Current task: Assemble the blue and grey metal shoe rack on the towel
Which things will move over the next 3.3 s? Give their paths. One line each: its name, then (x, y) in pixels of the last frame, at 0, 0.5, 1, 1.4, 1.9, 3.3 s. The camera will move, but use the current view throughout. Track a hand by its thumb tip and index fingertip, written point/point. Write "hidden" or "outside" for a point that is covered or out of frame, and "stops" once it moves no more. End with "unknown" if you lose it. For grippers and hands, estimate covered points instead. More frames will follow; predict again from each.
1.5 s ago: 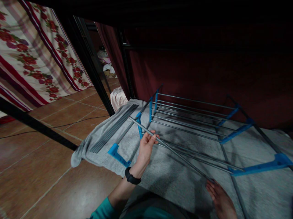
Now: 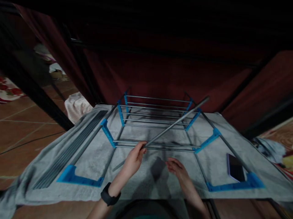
grey metal rod: (160, 134) (145, 156) (149, 159) (152, 159) (157, 159) (157, 159)
left hand: (145, 148)/(147, 145) (144, 159)/(145, 157) (142, 161)/(142, 160) (127, 160)/(128, 159) (118, 157)/(117, 154) (116, 151)/(112, 154)
right hand: (170, 161)/(169, 160) (191, 154)/(191, 152) (194, 154)/(195, 157) (195, 157)/(197, 161) (196, 164)/(196, 164) (194, 166)/(195, 161)

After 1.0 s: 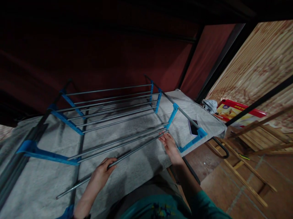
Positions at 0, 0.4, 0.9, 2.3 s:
grey metal rod: (123, 158) (128, 155) (134, 152) (132, 153)
left hand: (116, 164)/(117, 162) (99, 171)/(101, 169) (83, 175)/(80, 173) (75, 172)/(72, 178)
right hand: (164, 133)/(165, 135) (166, 134)/(168, 137) (168, 139)/(169, 139) (167, 142)/(167, 137)

